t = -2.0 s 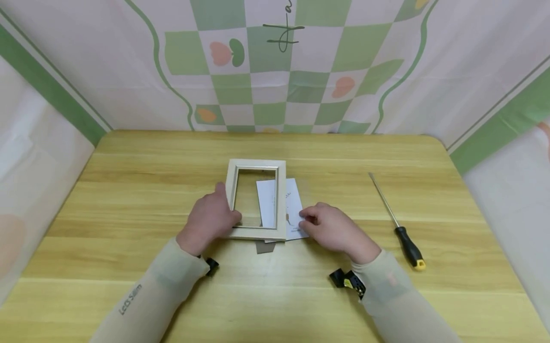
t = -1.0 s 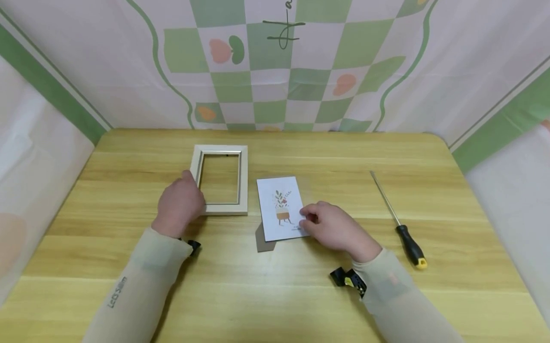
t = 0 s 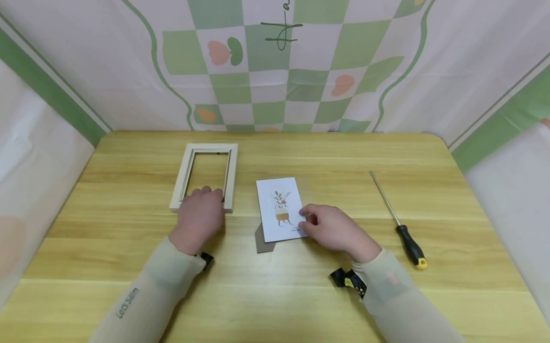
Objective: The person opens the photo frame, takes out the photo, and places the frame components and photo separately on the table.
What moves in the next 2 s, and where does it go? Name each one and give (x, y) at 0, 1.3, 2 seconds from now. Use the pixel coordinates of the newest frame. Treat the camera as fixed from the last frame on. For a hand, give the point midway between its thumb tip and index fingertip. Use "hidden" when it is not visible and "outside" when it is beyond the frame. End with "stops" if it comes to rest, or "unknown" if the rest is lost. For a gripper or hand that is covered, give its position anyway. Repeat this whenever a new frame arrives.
cream picture frame: (206, 176) (188, 170) (186, 169)
left hand: (229, 205) (220, 197) (219, 195)

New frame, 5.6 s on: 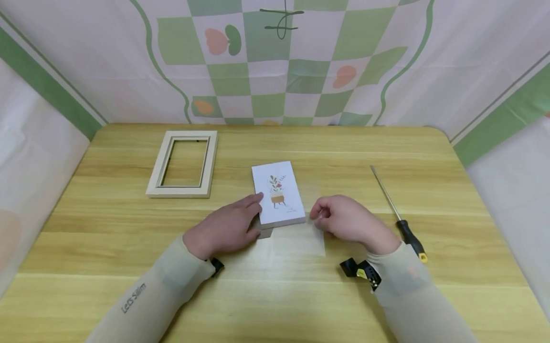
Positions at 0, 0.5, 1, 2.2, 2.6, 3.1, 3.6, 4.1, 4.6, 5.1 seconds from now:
clear plastic pane: (297, 218) (288, 232) (280, 228) (259, 223) (250, 234) (232, 239) (205, 240) (183, 239) (167, 235) (165, 236)
brown backing board with stand: (278, 196) (280, 198) (283, 202) (288, 203) stops
left hand: (271, 219) (273, 218) (277, 216) (272, 237) (271, 238) (252, 250) (229, 257) (214, 253) (197, 254) (237, 222)
right hand: (327, 220) (316, 234) (306, 219) stops

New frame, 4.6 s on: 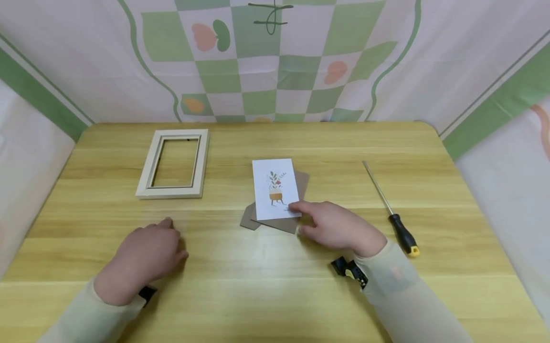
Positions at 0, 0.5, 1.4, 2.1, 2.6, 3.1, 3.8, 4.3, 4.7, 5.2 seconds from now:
left hand: (191, 254) (231, 222) (270, 204) (272, 209) (276, 211) (278, 207) (277, 210) (275, 212) (271, 207) (263, 181)
right hand: (305, 217) (304, 216) (305, 207) stops

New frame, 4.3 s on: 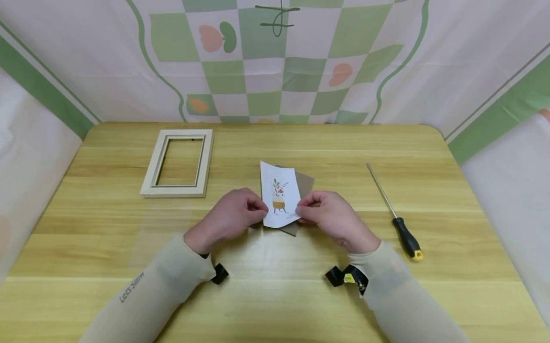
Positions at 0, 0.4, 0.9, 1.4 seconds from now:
flower photo print: (280, 194) (282, 193) (276, 191) (267, 207)
left hand: (278, 213) (275, 208) (266, 182) (258, 213)

